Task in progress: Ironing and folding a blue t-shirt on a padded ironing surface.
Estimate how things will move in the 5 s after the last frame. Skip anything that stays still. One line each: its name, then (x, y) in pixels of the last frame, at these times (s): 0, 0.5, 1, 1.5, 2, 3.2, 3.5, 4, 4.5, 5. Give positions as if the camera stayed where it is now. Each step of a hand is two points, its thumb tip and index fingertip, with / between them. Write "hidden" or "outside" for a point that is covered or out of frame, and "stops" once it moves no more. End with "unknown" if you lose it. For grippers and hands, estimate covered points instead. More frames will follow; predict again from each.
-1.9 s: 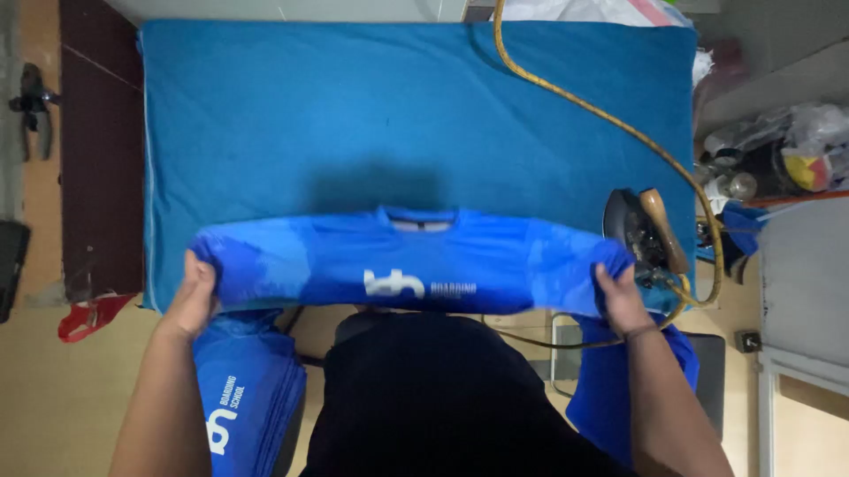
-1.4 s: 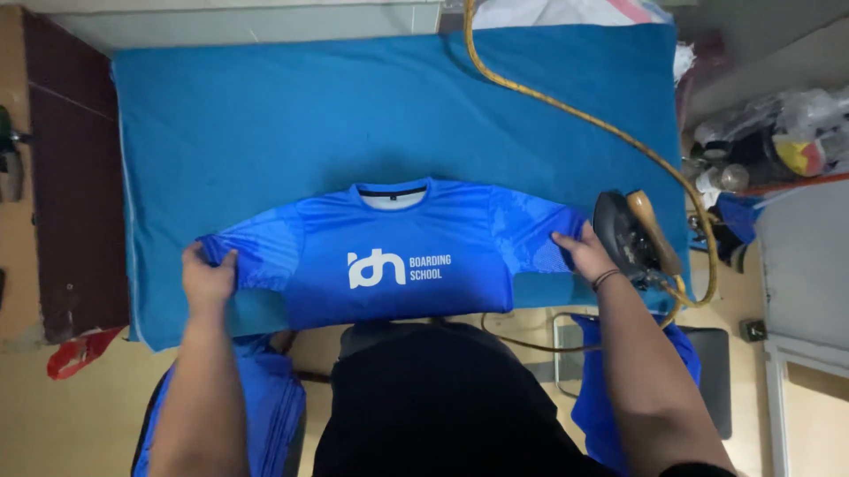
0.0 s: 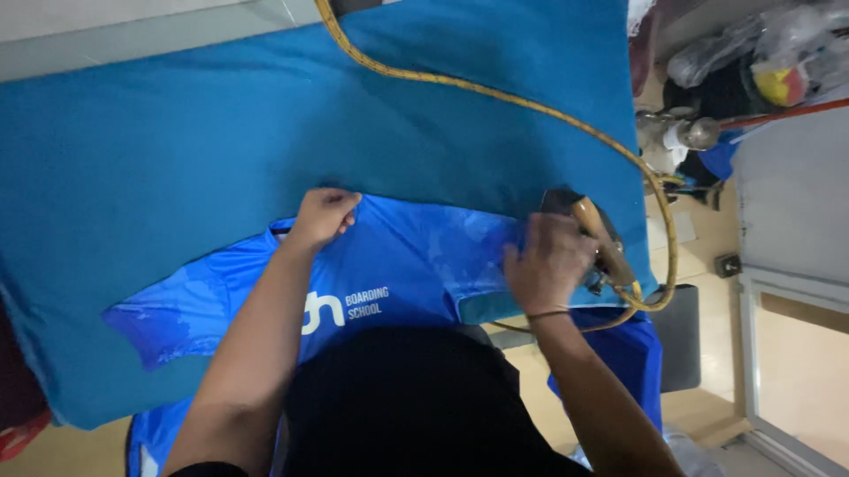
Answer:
blue t-shirt with white logo: (356, 285) (358, 297) (342, 306) (346, 311) (344, 316) (361, 327) (353, 327) (309, 318) (289, 322) (292, 329)
black steam iron with wooden handle and hose: (586, 238) (537, 276) (483, 294) (479, 295) (440, 255) (359, 247) (309, 265) (216, 275) (190, 288) (165, 318)
left hand: (357, 198)/(356, 212) (384, 208)/(366, 195) (413, 225)/(404, 216) (416, 221)/(399, 212) (390, 223)/(380, 214) (271, 248)/(261, 249) (247, 258)/(238, 255) (49, 356)/(46, 364) outside outside/(16, 348)
right hand: (512, 246)/(543, 215) (544, 294)/(553, 253) (497, 315)/(498, 310) (497, 311)/(491, 302) (439, 271)/(442, 263) (369, 274)/(368, 266) (307, 290)/(311, 285) (188, 299)/(201, 292) (152, 312)/(164, 304) (116, 338)/(127, 328)

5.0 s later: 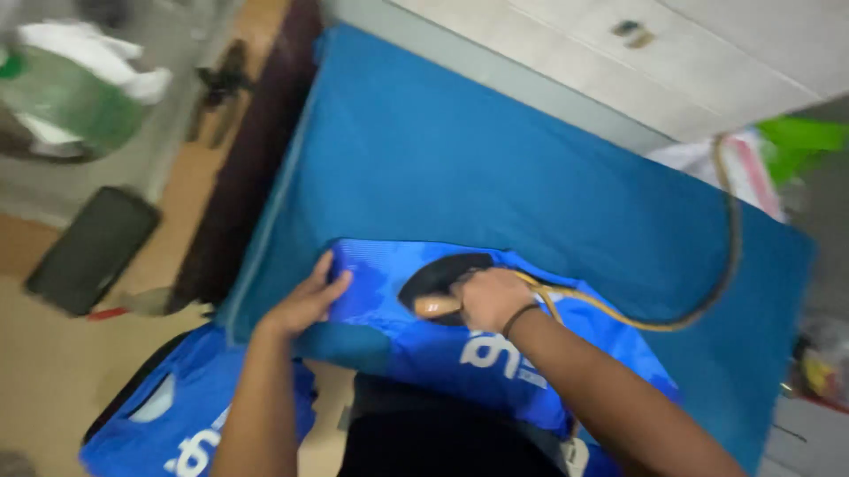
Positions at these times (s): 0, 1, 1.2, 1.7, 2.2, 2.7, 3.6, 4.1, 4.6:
blue t-shirt with white logo: (491, 347) (497, 338) (497, 338) (496, 332) (554, 228) (549, 258) (551, 285) (539, 293) (535, 287)
black steam iron with wooden handle and hose: (454, 289) (493, 323) (654, 396) (707, 414) stops
left hand: (352, 269)/(332, 245) (429, 293)/(417, 255) (446, 308)/(433, 263) (415, 220)/(407, 214) (526, 125)/(535, 99) (446, 347)/(445, 317) (433, 370)/(434, 354) (431, 386)/(433, 380) (425, 368)/(428, 363)
right hand: (470, 294)/(465, 288) (517, 353)/(515, 347) (681, 416)/(688, 415) (689, 334)/(696, 332) unknown

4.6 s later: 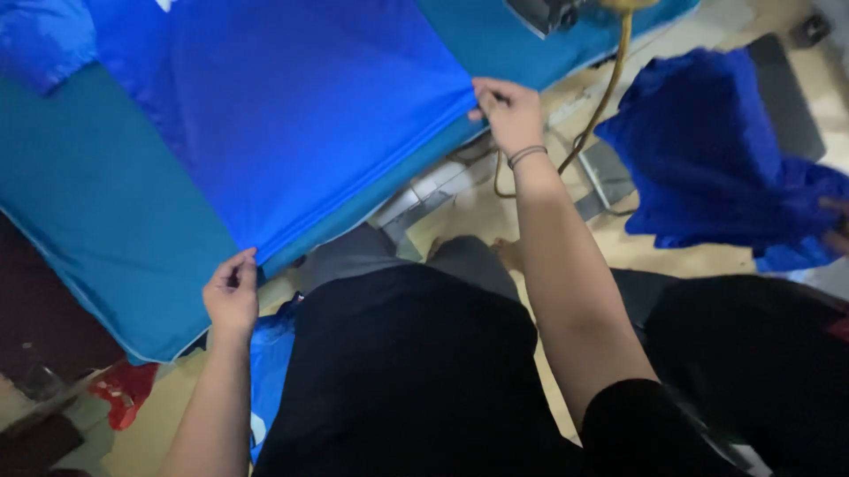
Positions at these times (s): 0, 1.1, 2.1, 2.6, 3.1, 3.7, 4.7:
blue t-shirt with white logo: (279, 93) (303, 31) (303, 31) (303, 31) (303, 31) (303, 31) (303, 49)
black steam iron with wooden handle and hose: (554, 13) outside outside (433, 116) (192, 161) (228, 178) outside
left hand: (249, 258)/(253, 251) (517, 127)/(512, 57) (510, 134)/(520, 69) (291, 228)/(246, 220) (296, 254)/(251, 253) (321, 258)/(274, 247) (295, 273)/(288, 264)
right hand: (484, 91)/(477, 84) outside outside (476, 126)/(456, 121) (241, 161)/(247, 157) (320, 160)/(316, 158) (519, 97)/(505, 96)

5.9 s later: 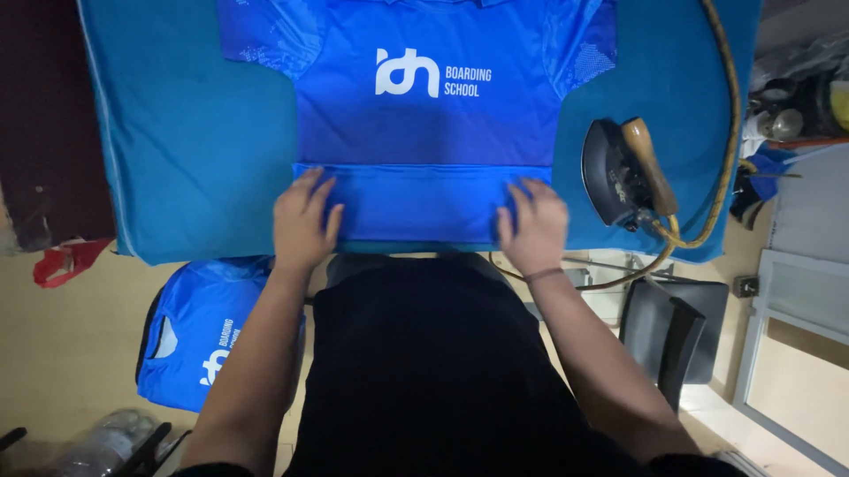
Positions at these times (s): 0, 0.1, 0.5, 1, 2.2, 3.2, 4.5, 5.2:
blue t-shirt with white logo: (424, 119) (425, 119) (404, 142) (404, 142) (404, 142) (402, 137) hidden outside
black steam iron with wooden handle and hose: (626, 175) (626, 175) (609, 176) (484, 231) (325, 231) (555, 166) (555, 166) hidden
left hand: (330, 204)/(319, 174) (351, 200)/(337, 162) (291, 191)/(264, 166) (276, 187)/(270, 187) (291, 254)/(258, 231) (487, 198)/(488, 193) unknown
right hand: (504, 209)/(520, 183) (483, 209)/(521, 168) (604, 182)/(649, 171) (516, 245)/(516, 227) (337, 235)/(335, 233) (524, 308)/(525, 302) outside outside

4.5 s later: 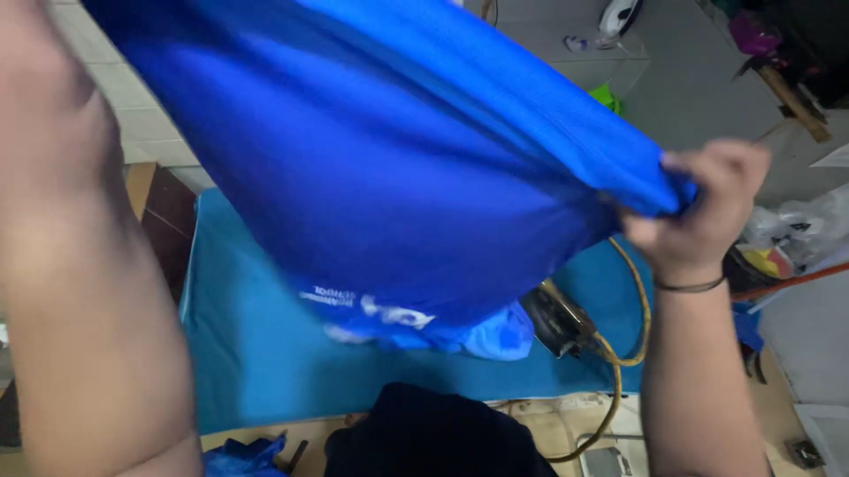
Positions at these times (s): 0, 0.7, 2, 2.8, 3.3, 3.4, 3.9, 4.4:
blue t-shirt with white logo: (398, 172) (396, 262) (419, 307) (415, 338) (416, 346) (412, 348) (408, 347) (411, 353)
black steam iron with wooden handle and hose: (557, 318) hidden (571, 280) (613, 284) stops
left hand: (98, 7)/(118, 7) (122, 370)/(162, 360) (347, 361)/(328, 360) (315, 387)/(313, 389) (326, 352)/(314, 358) (303, 363)/(294, 368) (270, 377)/(249, 371) (333, 355)/(305, 335)
right hand: (653, 176)/(696, 151) (763, 277)/(742, 261) (591, 292)/(621, 289) (533, 337)/(547, 341) (560, 332)/(572, 326) (567, 334)/(572, 326) (562, 338)/(567, 326) (571, 334)/(582, 338)

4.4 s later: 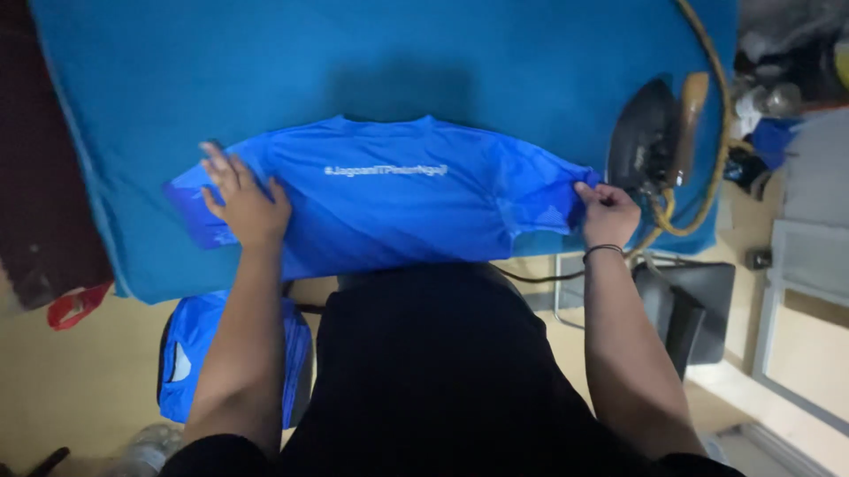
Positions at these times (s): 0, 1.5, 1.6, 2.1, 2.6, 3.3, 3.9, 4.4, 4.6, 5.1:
blue t-shirt with white logo: (387, 196) (391, 197) (385, 203) (375, 211) (361, 216) (369, 205) (343, 213) (297, 218) (286, 220) (321, 195)
black steam iron with wooden handle and hose: (654, 139) (654, 139) (676, 133) (557, 224) (549, 173) (464, 173) (366, 161) (246, 162) (193, 179) (294, 195)
left hand: (287, 179)/(247, 149) (523, 129)/(512, 116) (520, 131)/(506, 122) (515, 135)/(505, 123) (479, 126)/(464, 116) (294, 147)/(273, 145) (264, 158)/(238, 144) (165, 230)/(137, 244) (167, 238)/(149, 242) (175, 203)/(147, 182)
right hand: (583, 186)/(595, 192) (647, 164)/(710, 125) (688, 153)/(730, 125) (591, 236)/(577, 227) (569, 189)/(564, 174) (492, 180)/(485, 167) (389, 175)/(377, 163) (260, 164)/(262, 155) (214, 184)/(214, 178) (316, 206)/(313, 184)

